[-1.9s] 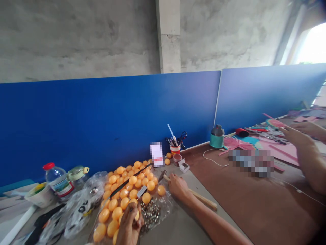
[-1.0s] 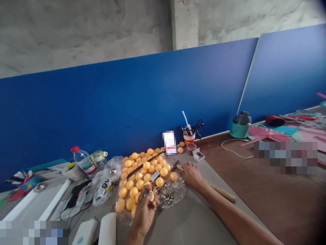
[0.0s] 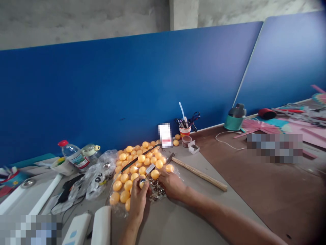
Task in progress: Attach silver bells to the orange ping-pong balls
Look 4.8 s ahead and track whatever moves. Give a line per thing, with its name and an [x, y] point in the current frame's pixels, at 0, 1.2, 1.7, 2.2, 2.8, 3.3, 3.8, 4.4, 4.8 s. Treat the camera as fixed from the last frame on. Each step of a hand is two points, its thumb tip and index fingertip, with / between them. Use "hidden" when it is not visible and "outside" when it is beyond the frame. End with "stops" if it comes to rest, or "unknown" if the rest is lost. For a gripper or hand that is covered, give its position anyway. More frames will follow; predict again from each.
left hand: [148, 179]/[144, 179] [147, 179]/[146, 177] [146, 181]/[146, 176] [147, 181]/[145, 179] [148, 183]/[145, 177] [139, 177]/[145, 182] [144, 180]/[145, 179] stops
right hand: [163, 184]/[159, 186] [152, 180]/[157, 184] [157, 176]/[160, 179] [155, 182]/[158, 181] [156, 181]/[159, 180] [156, 180]/[158, 180] [155, 183]/[158, 184] [156, 181]/[158, 183] [155, 184]/[157, 184]

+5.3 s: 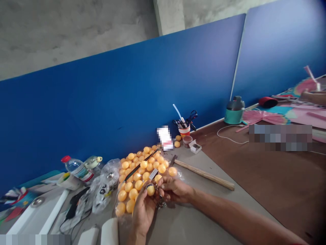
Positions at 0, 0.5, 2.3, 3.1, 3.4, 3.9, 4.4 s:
small silver bell: [157, 186] [159, 186] [159, 188] [160, 188] [160, 188] outside outside
right hand: [160, 188]/[159, 187] [158, 189]/[160, 187] [157, 191]/[161, 191] [158, 192]/[161, 193] [158, 192]/[162, 192] [159, 188]/[161, 187] [159, 217]/[156, 226]

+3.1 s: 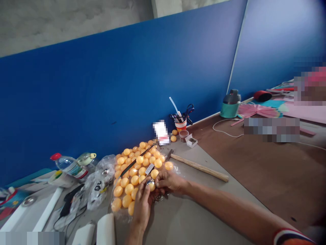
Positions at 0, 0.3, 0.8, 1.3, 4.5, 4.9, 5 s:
orange ping-pong ball with silver bells: hidden [151, 185] [150, 184] [145, 183] [150, 186] stops
small silver bell: [155, 183] [156, 183] outside outside [152, 181] stops
right hand: [154, 186]/[157, 187] [154, 187]/[158, 187] [154, 184]/[157, 182] [155, 211]/[152, 219] [153, 186]/[158, 186] stops

